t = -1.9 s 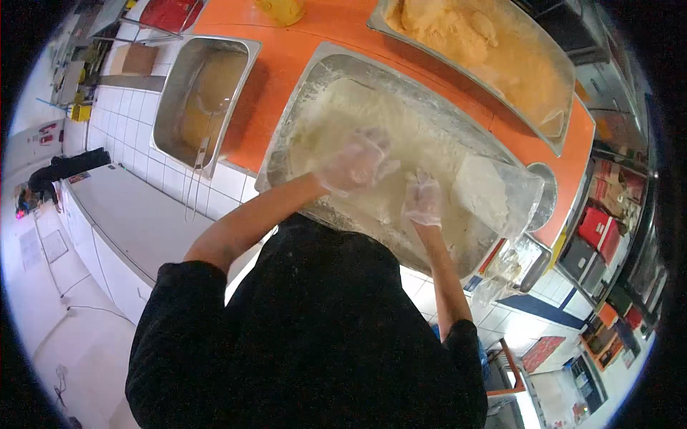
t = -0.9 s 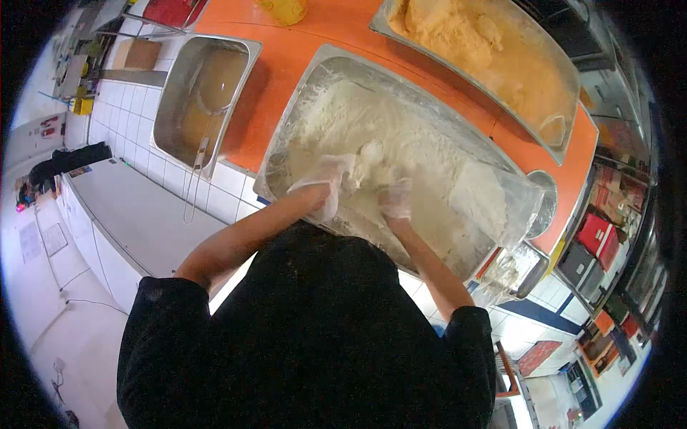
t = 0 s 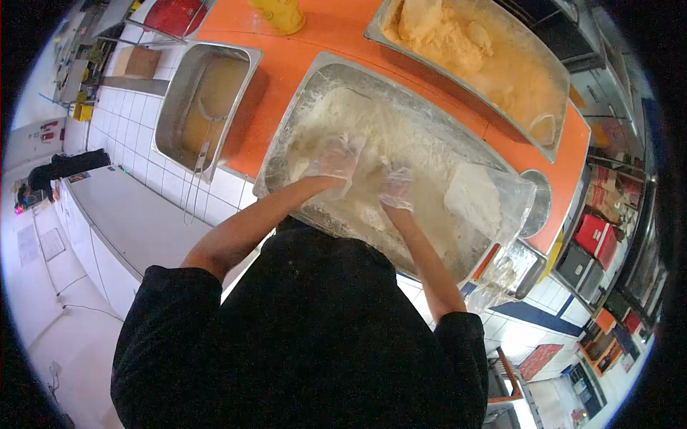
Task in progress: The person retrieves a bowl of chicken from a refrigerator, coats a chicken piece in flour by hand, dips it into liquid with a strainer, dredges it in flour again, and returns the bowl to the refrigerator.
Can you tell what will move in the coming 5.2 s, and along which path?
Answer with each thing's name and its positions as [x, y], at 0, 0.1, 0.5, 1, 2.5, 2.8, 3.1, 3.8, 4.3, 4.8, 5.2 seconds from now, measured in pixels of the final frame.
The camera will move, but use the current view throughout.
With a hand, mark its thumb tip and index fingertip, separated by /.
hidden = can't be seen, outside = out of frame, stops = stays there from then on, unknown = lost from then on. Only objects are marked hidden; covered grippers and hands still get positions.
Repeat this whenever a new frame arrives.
flour-coated chicken piece: [367, 147] [368, 145] [368, 139] [382, 157] [398, 161] [391, 161] [383, 156] [395, 171] [337, 136] [348, 144] [363, 142]
left hand: [360, 152]/[353, 145] [362, 152]/[355, 147] [362, 141]/[363, 131] [354, 182]/[350, 176] [400, 151]/[401, 153] [403, 145]/[399, 147] [392, 127]/[387, 131] [398, 182]/[398, 164] [337, 109]/[355, 132] [342, 118]/[356, 129] [364, 121]/[384, 129]
right hand: [381, 174]/[389, 158] [368, 169]/[379, 153] [383, 172]/[389, 153] [371, 202]/[377, 188] [407, 170]/[409, 160] [391, 173]/[393, 163] [394, 158]/[383, 160] [402, 164]/[408, 162] [346, 170]/[357, 128] [375, 138]/[380, 126] [381, 139]/[391, 124]

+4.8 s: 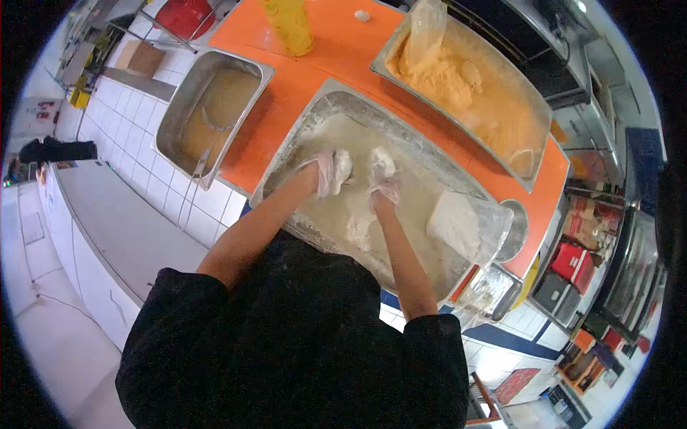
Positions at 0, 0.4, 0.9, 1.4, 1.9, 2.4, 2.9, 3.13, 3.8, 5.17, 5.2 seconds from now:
flour-coated chicken piece: [341, 167] [356, 167] [372, 167] [371, 170] [369, 167] [371, 176] [336, 153] [366, 180] [370, 205] [365, 171] [368, 173]
left hand: [340, 143]/[352, 154] [361, 148]/[378, 156] [374, 165]/[377, 155] [363, 135]/[374, 147] [360, 136]/[376, 144] [376, 145]/[382, 155] [344, 143]/[341, 146] [372, 183]/[362, 169] [374, 222]/[376, 209] [354, 147]/[365, 158] [358, 148]/[369, 159]
right hand: [367, 164]/[373, 154] [375, 165]/[385, 152] [363, 168]/[375, 158] [361, 190]/[366, 187] [364, 193]/[368, 188] [367, 204]/[365, 186] [397, 171]/[382, 156] [419, 177]/[391, 161] [422, 165]/[404, 152] [364, 177]/[366, 169] [369, 175]/[369, 168]

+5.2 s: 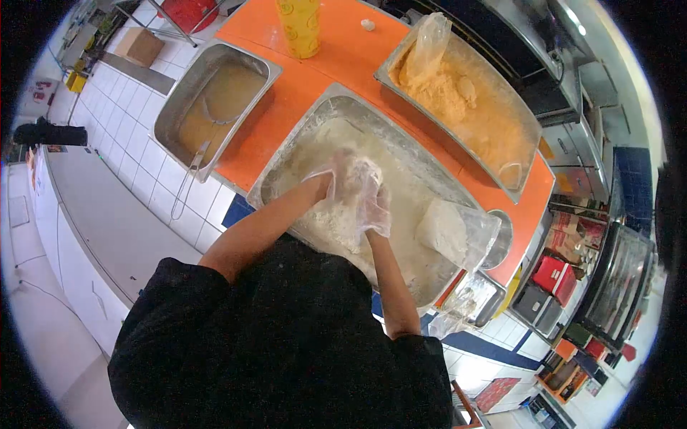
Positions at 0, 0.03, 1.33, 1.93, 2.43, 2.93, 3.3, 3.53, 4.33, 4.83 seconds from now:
flour-coated chicken piece: [361, 175] [364, 177] [319, 169] [324, 171] [364, 177] [365, 175] [372, 168] [373, 174] [387, 181] [387, 181]
left hand: [353, 150]/[362, 162] [356, 152]/[365, 164] [323, 145]/[324, 152] [317, 143]/[331, 152] [369, 158]/[374, 166] [368, 177]/[365, 169] [368, 184]/[365, 163] [367, 183]/[366, 169] [351, 188]/[350, 166] [347, 197]/[361, 178]
right hand: [361, 180]/[363, 172] [366, 179]/[366, 172] [338, 191]/[366, 156] [352, 157]/[358, 144] [353, 180]/[365, 166] [362, 173]/[362, 172] [367, 171]/[370, 170] [362, 177]/[367, 175] [381, 201]/[388, 196] [354, 224]/[356, 223]

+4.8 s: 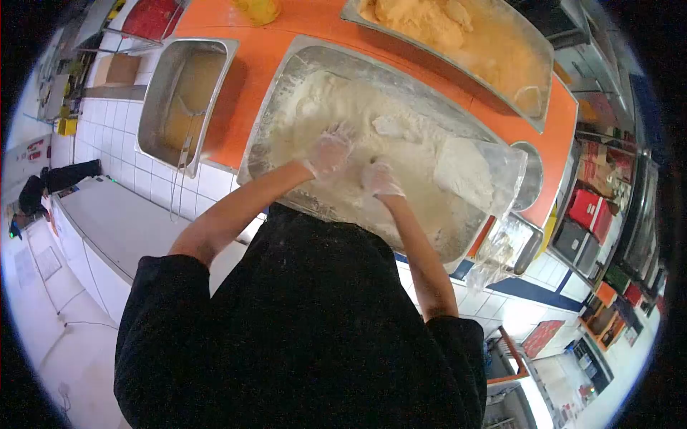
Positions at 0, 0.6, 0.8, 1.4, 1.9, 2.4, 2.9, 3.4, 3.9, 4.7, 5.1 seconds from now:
flour-coated chicken piece: [390, 127] [405, 136] [406, 134] [356, 110] [336, 124] [358, 123] [364, 126] [369, 128] [375, 118] [390, 124] [381, 125]
left hand: [347, 153]/[358, 129] [407, 140]/[404, 116] [402, 139]/[407, 123] [360, 124]/[355, 107] [337, 107]/[328, 107] [352, 136]/[350, 132] [355, 152]/[354, 148] [364, 158]/[356, 153] [342, 133]/[339, 126] [385, 124]/[386, 117] [373, 137]/[376, 134]
right hand: [363, 180]/[365, 178] [409, 149]/[413, 132] [413, 142]/[415, 129] [369, 127]/[394, 106] [369, 119]/[374, 103] [370, 104]/[371, 113] [361, 119]/[372, 104] [371, 112]/[381, 106] [416, 127]/[423, 119] [398, 124]/[398, 116] [397, 120]/[397, 108]

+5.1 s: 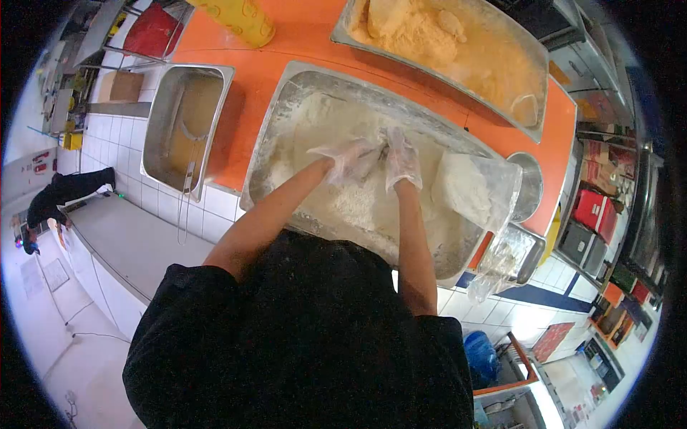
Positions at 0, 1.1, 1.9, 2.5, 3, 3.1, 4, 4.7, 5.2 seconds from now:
flour-coated chicken piece: [377, 146] [353, 144] [319, 146] [344, 143] [363, 141] [365, 144] [372, 159] [340, 156] [296, 152]
left hand: [369, 158]/[373, 154] [360, 151]/[365, 138] [317, 129]/[326, 139] [316, 139]/[323, 131] [361, 152]/[362, 152] [359, 156]/[363, 154] [370, 175]/[372, 161] [347, 135]/[356, 149] [305, 133]/[311, 131]
right hand: [392, 140]/[392, 128] [375, 167]/[381, 165] [337, 157]/[351, 123] [354, 138]/[353, 126] [361, 145]/[364, 131] [364, 152]/[362, 141] [373, 155]/[378, 151] [371, 157]/[390, 133] [308, 152]/[317, 112]

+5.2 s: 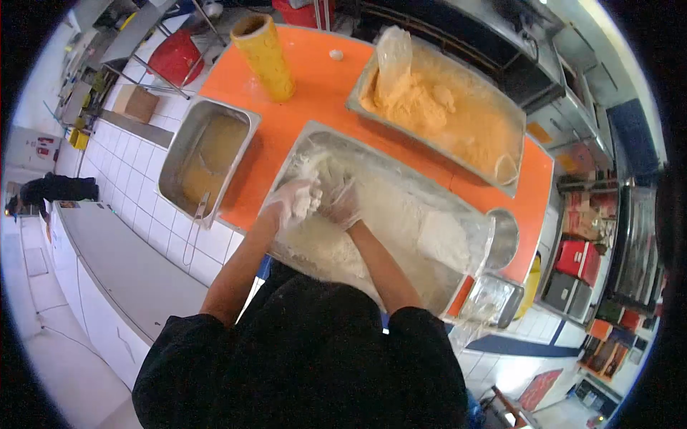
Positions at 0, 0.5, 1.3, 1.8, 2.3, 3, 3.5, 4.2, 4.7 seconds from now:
flour-coated chicken piece: [305, 199] [320, 203] [347, 209] [355, 199] [354, 199] [336, 202] [303, 210] [366, 196] [360, 207]
left hand: [315, 184]/[320, 183] [320, 186]/[328, 188] [346, 200]/[358, 193] [347, 182]/[359, 184] [346, 169]/[359, 183] [340, 184]/[346, 191] [299, 183]/[312, 190] [347, 184]/[355, 188] [365, 192]/[364, 206]
right hand: [314, 201]/[326, 168] [342, 189]/[349, 176] [346, 207]/[358, 190] [340, 210]/[350, 189] [342, 207]/[355, 192] [362, 219]/[378, 201] [320, 193]/[323, 169] [365, 197]/[370, 179] [355, 208]/[364, 197]

